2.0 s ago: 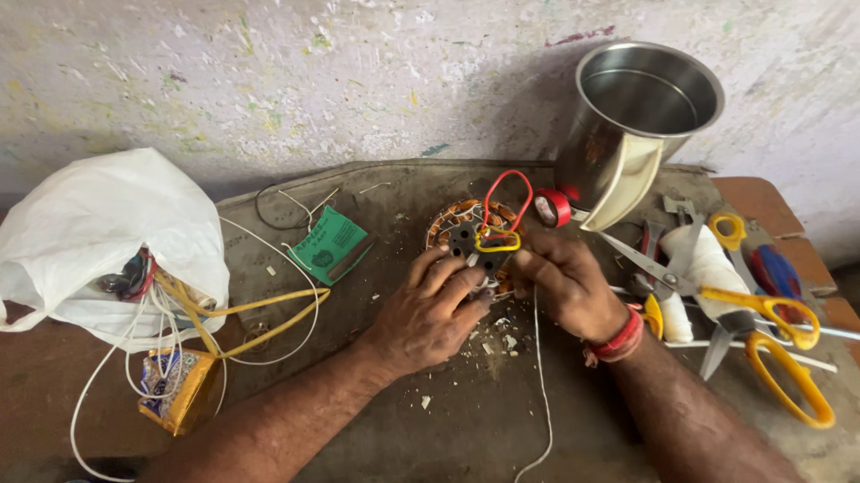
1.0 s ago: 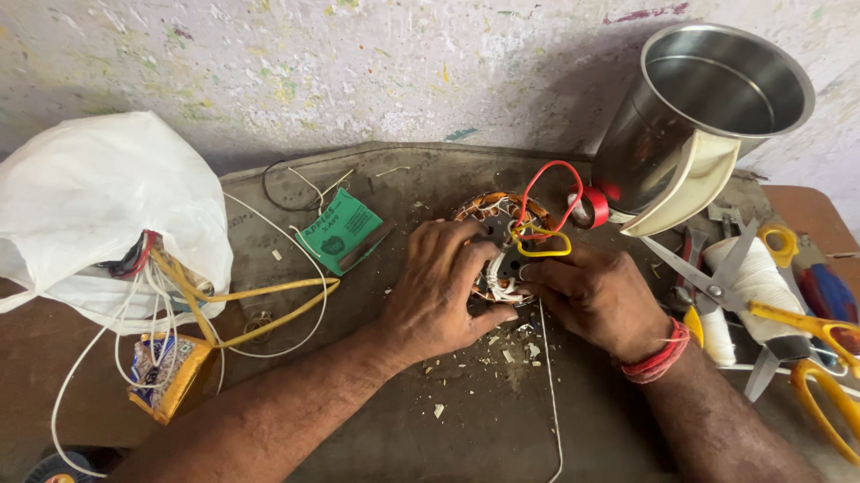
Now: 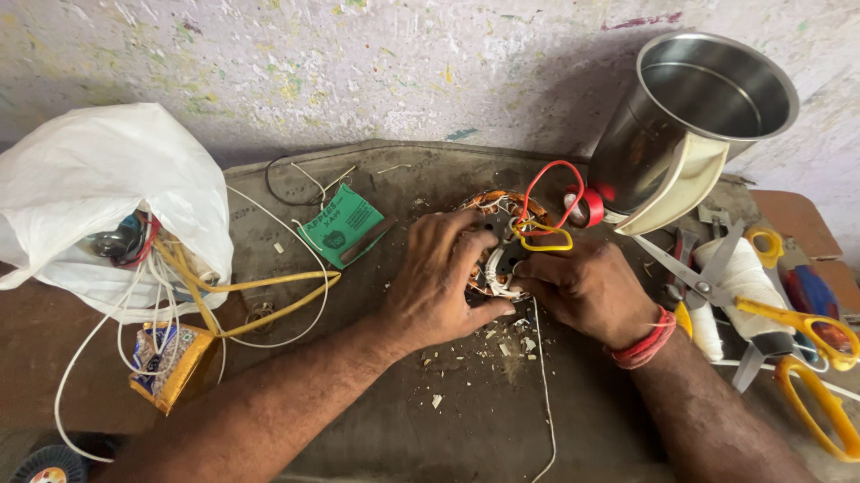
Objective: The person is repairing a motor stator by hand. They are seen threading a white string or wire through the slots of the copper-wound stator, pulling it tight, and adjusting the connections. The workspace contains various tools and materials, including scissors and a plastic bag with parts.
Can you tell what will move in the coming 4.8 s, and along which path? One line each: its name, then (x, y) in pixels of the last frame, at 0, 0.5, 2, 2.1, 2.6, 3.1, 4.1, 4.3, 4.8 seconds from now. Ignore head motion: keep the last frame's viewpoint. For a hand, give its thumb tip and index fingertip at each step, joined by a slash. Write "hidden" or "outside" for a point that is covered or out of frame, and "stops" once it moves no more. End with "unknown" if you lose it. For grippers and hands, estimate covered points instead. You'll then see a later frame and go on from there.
white binding string: (544, 376) (539, 378) (543, 386) (543, 386) (551, 376) (552, 383) (570, 390) (568, 390) (564, 384)
left hand: (506, 313)/(491, 236) (505, 313)/(483, 198) (510, 293)/(484, 198) (507, 285)/(484, 194) (511, 296)/(481, 192) (508, 296)/(482, 192) (528, 233)/(527, 206) (528, 236)/(519, 213) (509, 248)/(474, 238)
right hand: (525, 288)/(523, 276) (528, 315)/(521, 290) (546, 288)/(543, 282) (547, 292)/(545, 284) (564, 298)/(575, 289) (565, 301)/(581, 296) (547, 329)/(540, 326) (550, 343)/(547, 341) (578, 335)/(570, 330)

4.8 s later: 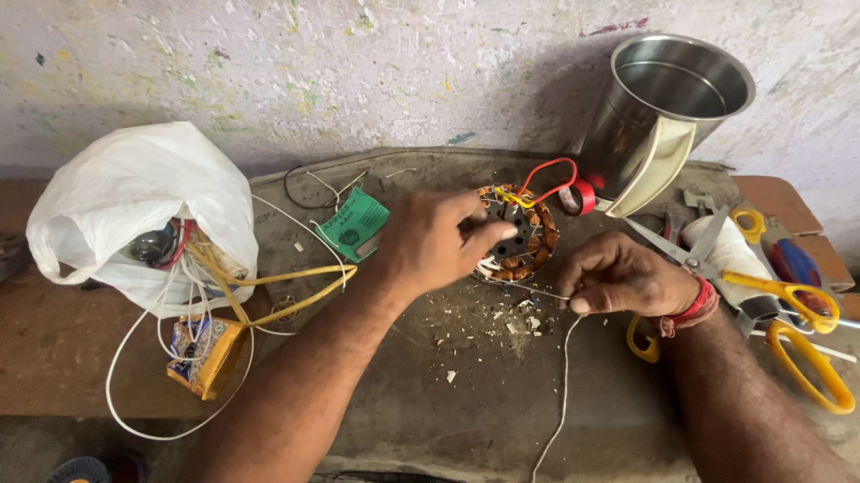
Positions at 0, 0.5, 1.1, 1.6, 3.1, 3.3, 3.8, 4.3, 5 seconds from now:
white binding string: (566, 356) (593, 331) (679, 321) (528, 373) (503, 356) (504, 356) (508, 357) (508, 357) (489, 348)
left hand: (508, 235)/(476, 229) (528, 314)/(534, 300) (510, 360)/(513, 341) (519, 306)/(526, 284) (548, 298)/(562, 255) (544, 289)/(556, 248) (550, 300)/(560, 247) (546, 300)/(565, 239) (472, 210)/(481, 200)
right hand: (575, 310)/(568, 307) (589, 274)/(588, 266) outside/(853, 300) (603, 340)/(589, 310) (556, 335)/(528, 304) (543, 323)/(548, 299) (549, 310)/(566, 295) (553, 313)/(561, 311) (509, 302)/(521, 312)

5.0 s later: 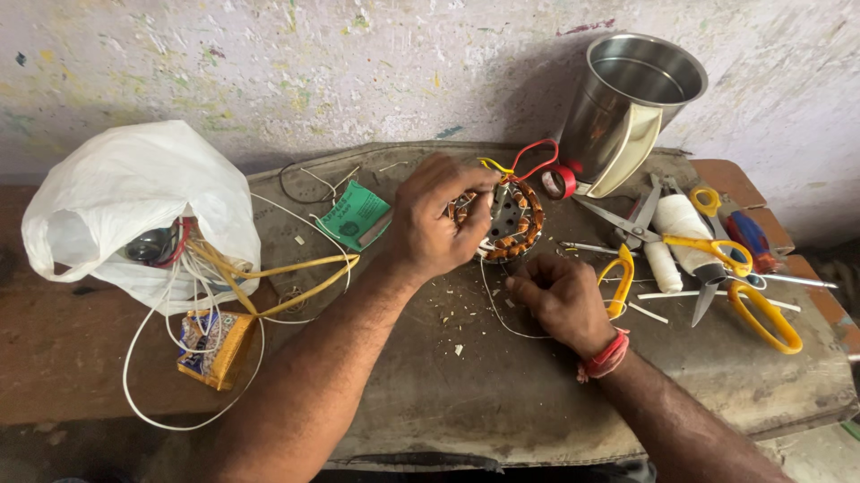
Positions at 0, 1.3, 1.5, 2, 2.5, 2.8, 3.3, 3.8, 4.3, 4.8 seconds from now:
left hand: (484, 192)/(494, 180) (485, 197)/(489, 194) (486, 207)/(490, 202) (477, 243)/(480, 237) (478, 242)/(481, 237) (477, 244)/(482, 238) (520, 254)/(504, 263) (530, 255)/(523, 257) (534, 252)/(532, 259) (520, 253)/(515, 252)
right hand: (512, 282)/(523, 291) (508, 273)/(518, 277) (506, 271)/(516, 270) (507, 277)/(516, 270) (502, 276)/(515, 271) (503, 274)/(512, 269) (526, 270)/(535, 270) (529, 268)/(539, 267) (530, 268)/(540, 267) (524, 273)/(531, 270)

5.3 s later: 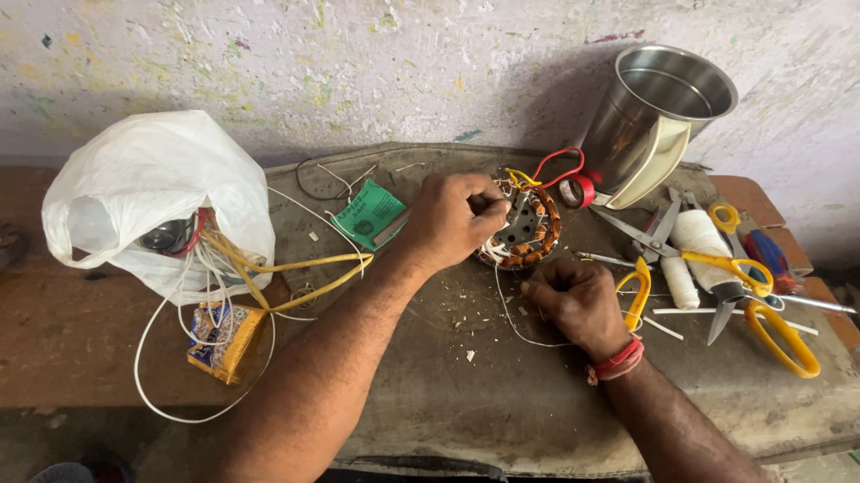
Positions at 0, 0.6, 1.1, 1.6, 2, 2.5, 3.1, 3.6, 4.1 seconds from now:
white binding string: (513, 326) (513, 325) (512, 325) (511, 327) (515, 327) (518, 332) (541, 330) (518, 274) (509, 286)
left hand: (504, 205)/(497, 206) (506, 215)/(501, 213) (506, 231)/(503, 230) (505, 249)/(509, 242) (509, 250)/(506, 245) (502, 240)/(495, 242) (508, 281)/(494, 277) (529, 300)/(519, 289) (496, 283)/(498, 285)
right hand: (526, 286)/(533, 293) (525, 278)/(533, 281) (513, 281)/(525, 275) (511, 278)/(524, 273) (516, 277)/(525, 268) (536, 272)/(546, 251) (570, 266)/(561, 262) (503, 343)/(492, 317) (544, 287)/(531, 289)

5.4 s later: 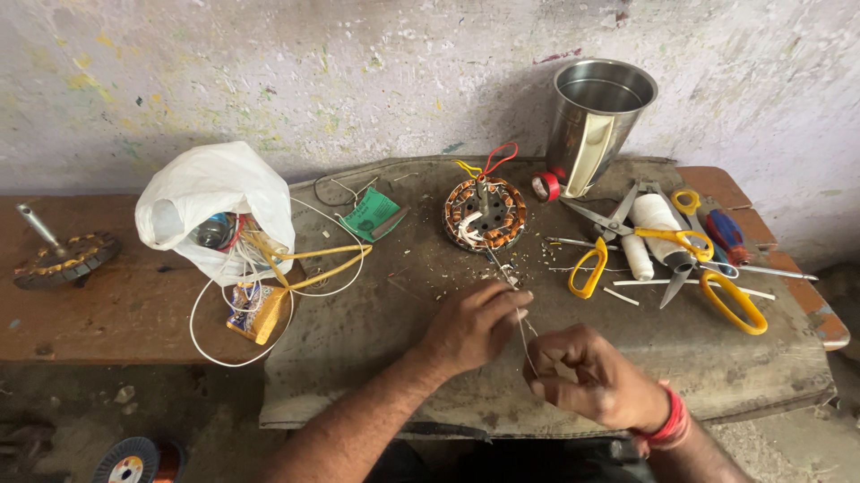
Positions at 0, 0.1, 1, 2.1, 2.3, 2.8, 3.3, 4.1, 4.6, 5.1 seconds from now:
white binding string: (521, 326) (527, 328) (545, 315) (553, 322) (558, 332) (548, 322) (550, 323) (543, 300) (547, 315) (551, 322)
left hand: (518, 317)/(526, 296) (519, 329)/(531, 307) (495, 188)/(484, 175) (489, 193)/(486, 187) (504, 181)/(503, 195) (501, 169)/(491, 205) (507, 172)/(489, 206) (504, 167)/(496, 197) (503, 164)/(511, 189) (531, 178)/(533, 192)
right hand: (539, 388)/(567, 388) (556, 354)/(569, 370) (534, 224)/(520, 231) (495, 277)/(509, 271) (495, 307)/(504, 293) (507, 309)/(506, 287) (518, 256)/(519, 263) (517, 253)/(521, 262) (499, 278)/(507, 275) (490, 299)/(494, 287)

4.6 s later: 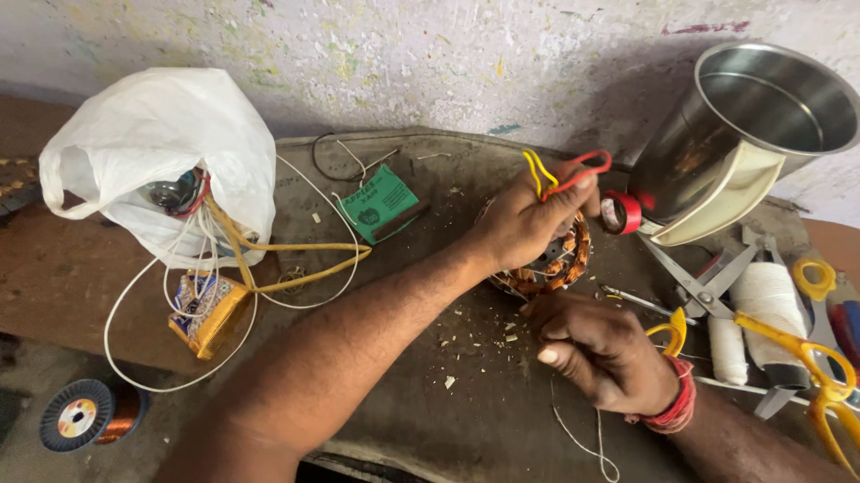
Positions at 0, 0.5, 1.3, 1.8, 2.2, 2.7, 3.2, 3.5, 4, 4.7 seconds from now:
white binding string: (598, 429) (601, 443) (595, 436) (636, 327) (696, 274) (577, 335) (535, 334) (518, 305) (525, 297) (522, 313)
left hand: (585, 181)/(586, 215) (623, 213)/(616, 226) (518, 339)/(533, 320) (527, 339)/(524, 333) (533, 328)/(528, 325) (524, 304)/(530, 299) (525, 309)/(529, 288) (520, 286)/(531, 273) (516, 285)/(520, 282) (511, 307)/(504, 300)
right hand: (539, 351)/(551, 345) (520, 375)/(530, 360) (560, 393)/(559, 380) (794, 333)/(785, 338) outside (727, 315)/(700, 284) (559, 325)/(540, 292) (549, 332)/(525, 303) (517, 313)/(531, 287) (523, 350)/(533, 355)

